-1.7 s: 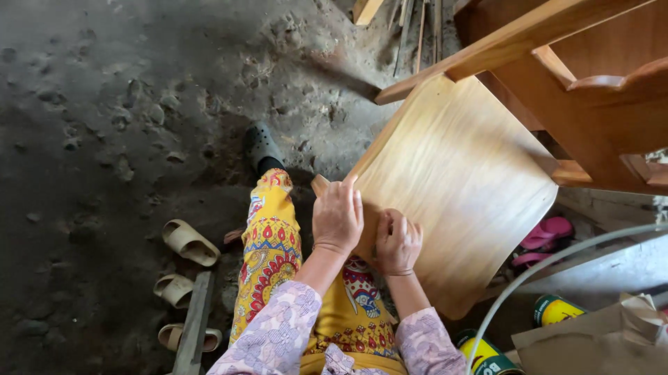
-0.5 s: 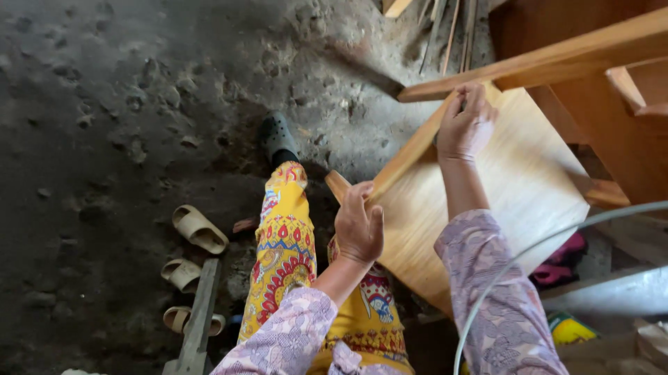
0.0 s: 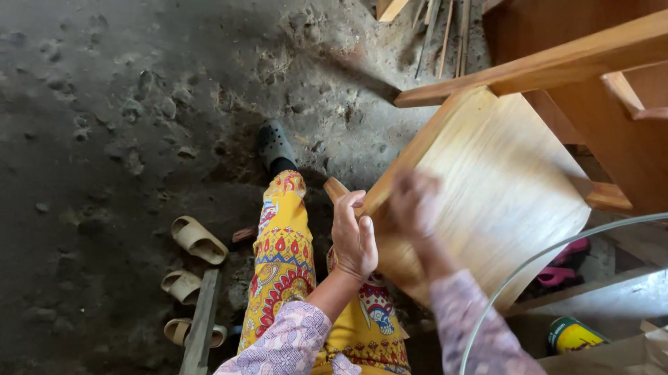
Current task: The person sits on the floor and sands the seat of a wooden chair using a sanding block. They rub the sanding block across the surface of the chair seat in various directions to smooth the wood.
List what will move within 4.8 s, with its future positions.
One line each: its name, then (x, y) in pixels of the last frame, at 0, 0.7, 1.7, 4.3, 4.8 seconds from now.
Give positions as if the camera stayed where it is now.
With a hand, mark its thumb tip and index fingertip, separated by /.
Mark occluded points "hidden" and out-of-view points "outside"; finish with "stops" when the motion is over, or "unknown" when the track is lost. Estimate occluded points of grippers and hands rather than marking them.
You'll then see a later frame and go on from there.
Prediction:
wooden chair: (501, 177) (502, 179) (509, 175) (513, 195) (543, 196)
gray sanding pad: hidden hidden hidden (374, 207) (410, 197)
left hand: (362, 221)/(363, 193) (369, 219)/(365, 193) (376, 222)/(371, 195) (357, 204)/(355, 201) (396, 193)/(385, 186)
right hand: (389, 176)/(394, 181) (374, 205)/(377, 206) (436, 180)/(431, 181) unknown

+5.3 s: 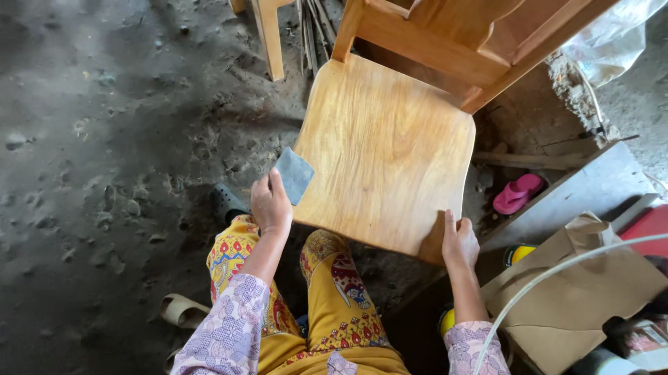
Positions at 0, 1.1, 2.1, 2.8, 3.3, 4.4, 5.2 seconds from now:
wooden chair: (392, 135) (388, 116) (385, 115) (394, 115) (394, 113) (401, 114) (401, 116)
gray sanding pad: (292, 175) (285, 108) (351, 176) (394, 169) (388, 185) (381, 209) (387, 192)
left hand: (274, 172)/(276, 179) (266, 99)/(263, 105) (354, 190)/(362, 174) (403, 187)/(401, 183) (396, 200)/(397, 196) (391, 228)/(394, 217) (396, 209)/(397, 200)
right hand: (447, 212)/(453, 230) (438, 196)/(444, 212) (436, 204)/(439, 205) (440, 204)/(441, 206) (443, 204)/(444, 206) (442, 207)/(443, 208) (446, 211)/(446, 206)

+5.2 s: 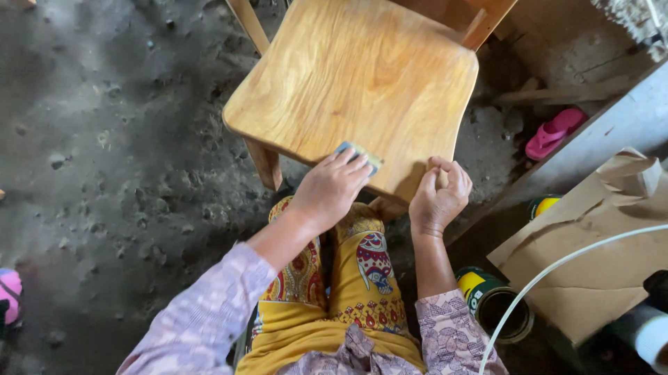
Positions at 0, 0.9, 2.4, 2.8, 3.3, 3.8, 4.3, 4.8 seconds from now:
gray sanding pad: (358, 160) (372, 99) (361, 86) (345, 116) (362, 76) (306, 131) (331, 94) (319, 95)
left hand: (369, 178)/(371, 168) (376, 116)/(381, 112) (363, 104)/(367, 101) (350, 134)/(354, 128) (366, 91)/(368, 91) (313, 149)/(319, 139) (340, 113)/(340, 111) (323, 113)/(328, 112)

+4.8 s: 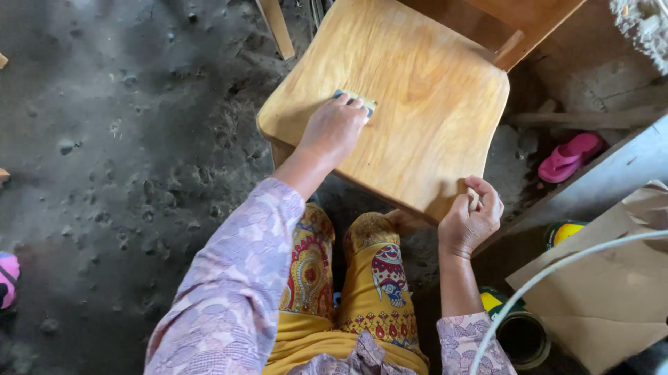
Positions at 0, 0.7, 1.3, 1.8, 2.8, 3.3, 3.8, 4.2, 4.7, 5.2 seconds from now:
wooden chair: (399, 87) (398, 82) (402, 84) (407, 86) (409, 92) (411, 100) (406, 101) (406, 96) (406, 86) (409, 78)
gray sanding pad: (355, 103) (358, 86) (299, 117) (333, 64) (291, 90) (348, 17) (315, 61) (339, 56) (376, 83) (396, 125)
left hand: (357, 121)/(361, 120) (364, 109)/(371, 92) (308, 136)/(321, 120) (335, 83)/(345, 70) (289, 107)/(303, 90) (347, 36)/(357, 22) (313, 76)/(326, 64) (346, 76)/(351, 61) (384, 101)/(387, 89) (406, 142)/(409, 130)
right hand: (469, 198)/(469, 182) (481, 211)/(482, 204) (456, 176)/(469, 194) (458, 181)/(470, 196) (457, 182)/(468, 198) (458, 188)/(471, 203) (456, 189)/(469, 202) (456, 190)/(470, 204) (460, 180)/(470, 196) (463, 177)/(474, 192)

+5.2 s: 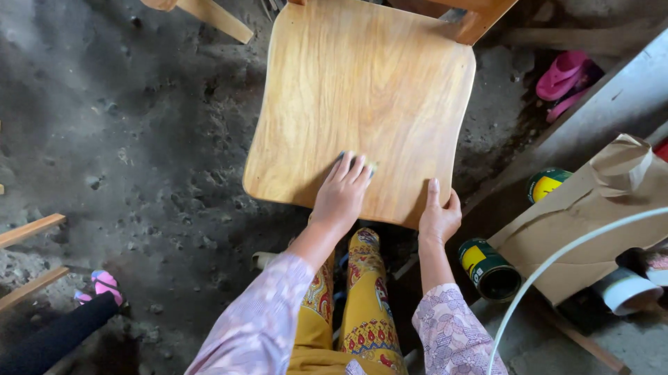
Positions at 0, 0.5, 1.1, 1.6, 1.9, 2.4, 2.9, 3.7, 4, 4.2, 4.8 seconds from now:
wooden chair: (365, 87) (361, 94) (345, 111) (344, 138) (351, 131) (352, 134) (352, 135) (359, 130) stops
gray sanding pad: (357, 166) (383, 134) (383, 130) (372, 171) (371, 195) (384, 192) (420, 154) (436, 133) (390, 199) (407, 163) (369, 204)
left hand: (369, 181)/(370, 167) (393, 150)/(394, 134) (391, 147)/(394, 135) (383, 187)/(383, 176) (380, 210)/(382, 199) (393, 207)/(394, 198) (427, 167)/(427, 165) (437, 151)/(439, 148) (391, 212)/(398, 204) (409, 175)/(414, 171) (372, 217)/(379, 208)
right hand: (431, 180)/(444, 185) (437, 184)/(450, 188) (428, 209)/(426, 203) (420, 213)/(413, 207) (425, 215)/(416, 204) (432, 218)/(429, 207) (439, 220)/(442, 209) (438, 218)/(443, 209) (439, 216)/(443, 208) (439, 216)/(446, 206) (442, 212)/(447, 203)

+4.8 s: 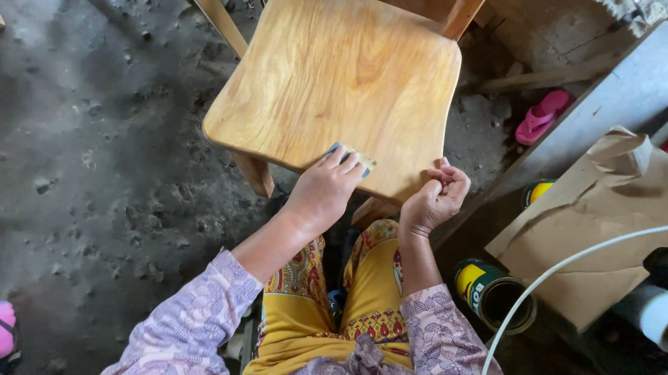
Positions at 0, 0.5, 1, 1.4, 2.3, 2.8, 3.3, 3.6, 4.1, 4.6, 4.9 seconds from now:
gray sanding pad: (351, 160) (397, 92) (368, 127) (400, 66) (362, 72) (339, 169) (386, 118) (374, 171) (391, 153) (378, 163) (424, 173)
left hand: (354, 177)/(363, 167) (402, 111)/(404, 110) (369, 140)/(375, 141) (404, 84)/(406, 87) (364, 87)/(368, 89) (344, 183)/(351, 175) (393, 133)/(395, 134) (378, 189)/(383, 185) (384, 152)/(393, 142) (356, 160)/(361, 152) (290, 126)/(280, 101)
right hand: (435, 185)/(442, 169) (433, 184)/(439, 168) (434, 185)/(440, 169) (432, 182)/(432, 168) (432, 185)/(433, 171) (428, 192)/(429, 180) (433, 183)/(437, 170) (434, 185)/(441, 167) (415, 195)/(424, 182) (379, 174)/(386, 169) (428, 174)/(428, 159)

